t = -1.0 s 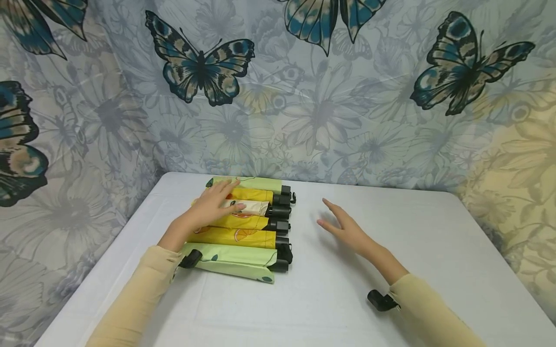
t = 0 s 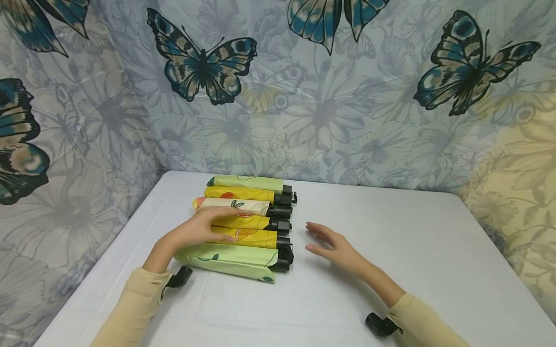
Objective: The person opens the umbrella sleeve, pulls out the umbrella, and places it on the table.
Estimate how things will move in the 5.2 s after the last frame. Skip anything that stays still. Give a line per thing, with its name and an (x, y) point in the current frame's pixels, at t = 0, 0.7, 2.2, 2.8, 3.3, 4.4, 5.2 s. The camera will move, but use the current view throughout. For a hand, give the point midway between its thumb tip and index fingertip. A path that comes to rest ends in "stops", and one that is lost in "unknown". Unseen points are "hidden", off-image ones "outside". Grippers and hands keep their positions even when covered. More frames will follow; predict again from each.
left hand: (247, 227) (245, 244) (247, 257) stops
right hand: (314, 236) (305, 248) (293, 264) (290, 265) (290, 265) (297, 264) (307, 261)

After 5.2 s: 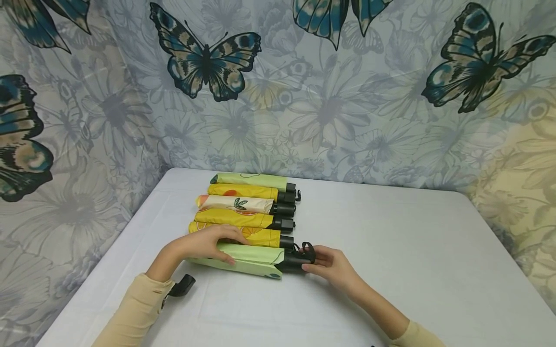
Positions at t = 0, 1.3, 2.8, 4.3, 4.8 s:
black folded umbrella with yellow tip: (296, 262) (317, 262) (337, 262) hidden (383, 266)
right hand: (310, 260) (352, 259) (397, 257) unknown

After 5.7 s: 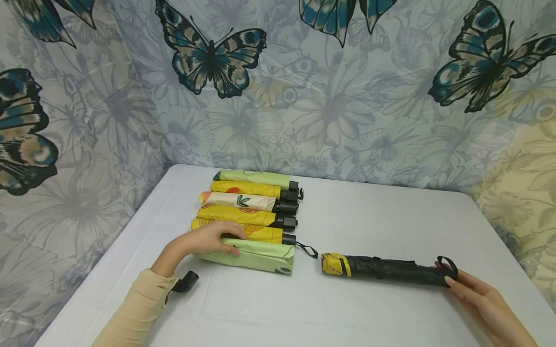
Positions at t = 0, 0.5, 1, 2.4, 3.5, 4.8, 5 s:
black folded umbrella with yellow tip: (387, 270) (387, 271) (387, 274) (388, 275) (388, 284) stops
left hand: (252, 250) (252, 250) (252, 250) (250, 239) (237, 229) stops
right hand: (455, 275) (451, 271) (446, 275) (447, 278) (446, 269) (365, 234) (350, 233)

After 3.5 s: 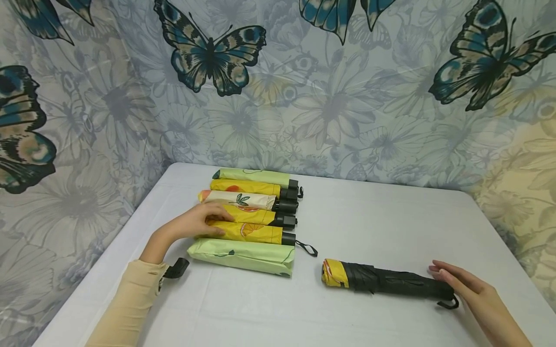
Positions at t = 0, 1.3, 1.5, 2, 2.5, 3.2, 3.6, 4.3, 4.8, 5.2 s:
right hand: (446, 268) (365, 233) (350, 232) (324, 232) (310, 234) (295, 237) (294, 240) stops

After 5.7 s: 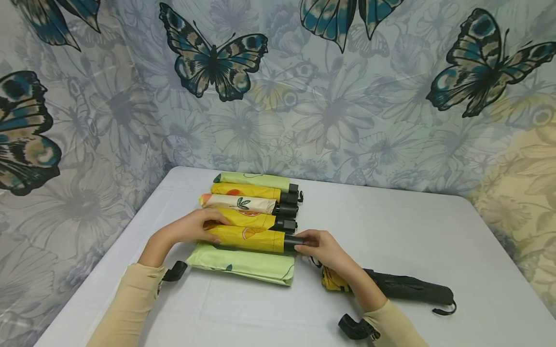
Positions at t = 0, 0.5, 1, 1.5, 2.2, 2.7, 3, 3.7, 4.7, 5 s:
black folded umbrella with green tip: (294, 244) (298, 243) (303, 242) (307, 242) (313, 242) (316, 242) (317, 241) (319, 241) (324, 241) (329, 241)
right hand: (302, 244) (312, 241) (320, 239) (328, 239) (339, 239) (344, 237) (346, 237) (348, 237) (363, 236) (372, 236)

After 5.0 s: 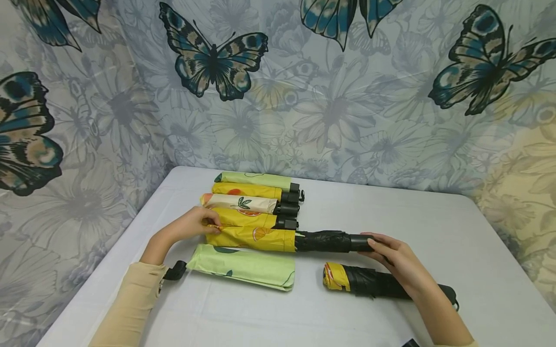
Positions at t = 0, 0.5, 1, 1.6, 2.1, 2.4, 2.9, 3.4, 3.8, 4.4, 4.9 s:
black folded umbrella with green tip: (330, 241) (336, 241) (344, 242) (365, 245) (374, 249) (378, 252) (380, 260) stops
left hand: (227, 233) (227, 233) (228, 233) (228, 232) (228, 232) (228, 232) (228, 232) (228, 232) (229, 231) (223, 211) (227, 214)
right hand: (374, 236) (390, 235) (403, 235) (431, 240) (440, 244) (443, 249) (439, 260) (443, 264) (440, 264) (439, 265) (443, 256)

